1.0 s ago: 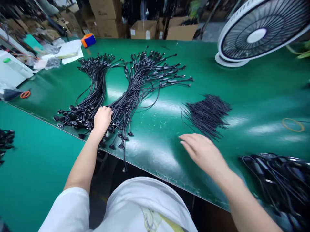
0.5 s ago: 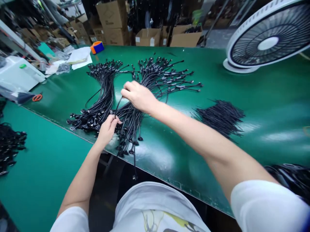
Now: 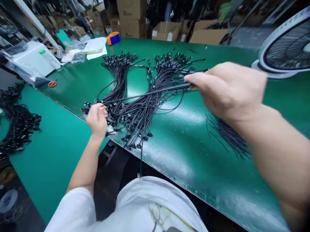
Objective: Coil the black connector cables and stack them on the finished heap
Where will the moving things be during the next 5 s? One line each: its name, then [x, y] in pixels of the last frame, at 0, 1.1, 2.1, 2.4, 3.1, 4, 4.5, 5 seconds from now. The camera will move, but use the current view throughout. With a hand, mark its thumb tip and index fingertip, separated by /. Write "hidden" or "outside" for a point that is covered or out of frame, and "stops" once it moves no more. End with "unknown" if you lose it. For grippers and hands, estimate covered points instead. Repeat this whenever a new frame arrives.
black connector cable: [145, 95] [170, 130] [178, 131] [178, 124] [180, 132] [177, 127] [188, 140] [187, 155]
left hand: [99, 106]/[103, 106] [146, 129]/[152, 133] [154, 130]/[157, 137] [144, 124]/[153, 122] [162, 136]/[164, 140] [171, 130]/[171, 134] [182, 140]/[180, 151] [183, 157]/[174, 171]
right hand: [197, 72]/[186, 71] [233, 151]/[225, 149] [237, 151]/[227, 145] [232, 155]/[223, 146] [239, 150]/[230, 142] [197, 163]/[191, 164] [200, 139]/[190, 144] [206, 140]/[196, 141]

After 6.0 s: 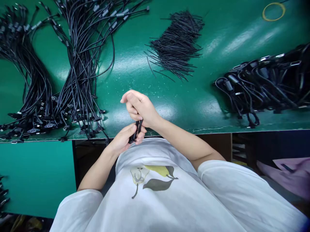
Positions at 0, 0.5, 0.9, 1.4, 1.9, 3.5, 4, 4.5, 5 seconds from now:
black connector cable: [137, 130] [149, 124] [150, 109] [134, 101] [139, 104] [148, 117] [136, 103] [132, 113] [139, 111]
black twist tie: hidden hidden hidden hidden [133, 110] hidden [135, 107] [133, 113] [140, 112]
left hand: [138, 125]/[143, 130] [148, 116]/[149, 128] [148, 112]/[147, 121] [134, 103]/[140, 104] [136, 114]/[139, 114] [143, 123]/[143, 123] [136, 106]/[137, 108] [131, 111]/[140, 108] [139, 125]/[139, 117]
right hand: [128, 91]/[124, 102] [158, 74]/[149, 93] [147, 76]/[146, 88] [178, 45]/[174, 49] [138, 117]/[137, 116] unknown

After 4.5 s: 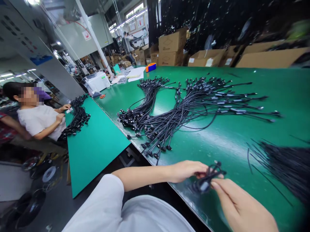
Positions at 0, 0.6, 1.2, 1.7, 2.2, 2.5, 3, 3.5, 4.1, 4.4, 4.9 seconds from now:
black connector cable: [207, 179] [227, 188] [279, 211] hidden hidden hidden hidden hidden hidden hidden hidden
black connector cable: hidden hidden hidden hidden hidden hidden [194, 99] [175, 102] [192, 143] [190, 140] [208, 163]
black twist tie: [209, 180] [228, 189] hidden hidden hidden hidden hidden hidden hidden hidden hidden
left hand: [208, 176]/[219, 184] [221, 200]/[220, 192] [203, 193]/[222, 183] [162, 147]/[165, 143] [160, 125]/[160, 126] [169, 136]/[170, 130] [157, 126]/[157, 131] [145, 129]/[149, 132] [162, 135]/[163, 139] [171, 134]/[177, 137] [202, 160]/[199, 173]
right hand: [217, 188]/[214, 188] [237, 187]/[228, 193] [280, 226]/[271, 227] unknown

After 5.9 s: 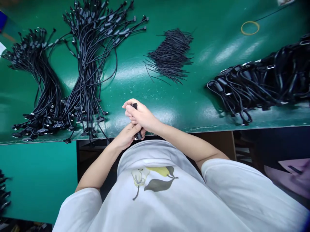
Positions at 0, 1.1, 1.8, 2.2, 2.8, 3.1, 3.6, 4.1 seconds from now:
black connector cable: [137, 124] [140, 121] [146, 115] [149, 116] [135, 101] [134, 103] [133, 107] [132, 109]
black twist tie: hidden hidden hidden hidden hidden hidden [179, 71] [166, 78]
left hand: [143, 125]/[142, 130] [139, 118]/[146, 127] [149, 119]/[146, 125] [152, 116]/[148, 122] [137, 103]/[138, 108] [135, 105]/[138, 109] [133, 110]/[136, 112] [131, 113]/[136, 113]
right hand: [124, 106]/[126, 108] [139, 79]/[139, 103] [143, 84]/[141, 91] [145, 89]/[145, 96] [178, 52]/[177, 55] [181, 56]/[179, 59] [178, 66]/[177, 70] [169, 78]/[167, 81]

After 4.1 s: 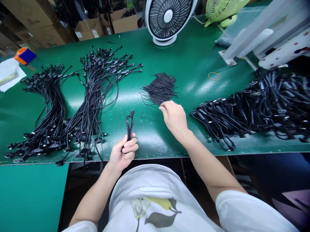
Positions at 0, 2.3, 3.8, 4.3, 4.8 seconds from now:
black connector cable: [129, 132] [128, 128] [131, 127] [136, 125] outside
black twist tie: [158, 108] [128, 131] [133, 135] [138, 129] hidden
left hand: [129, 136]/[133, 136] [131, 136]/[135, 129] [134, 130]/[136, 127] [140, 123]/[144, 126] unknown

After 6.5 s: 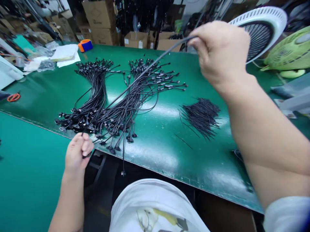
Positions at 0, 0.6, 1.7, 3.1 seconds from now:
black connector cable: [138, 77] [177, 137] [169, 140] [183, 163]
left hand: [84, 135]/[87, 139] [154, 143]/[157, 151] [167, 138]/[165, 145] [182, 163]/[173, 172]
right hand: [189, 44]/[186, 43] [191, 130]/[191, 129] [181, 136]/[174, 135] [195, 143]/[180, 146]

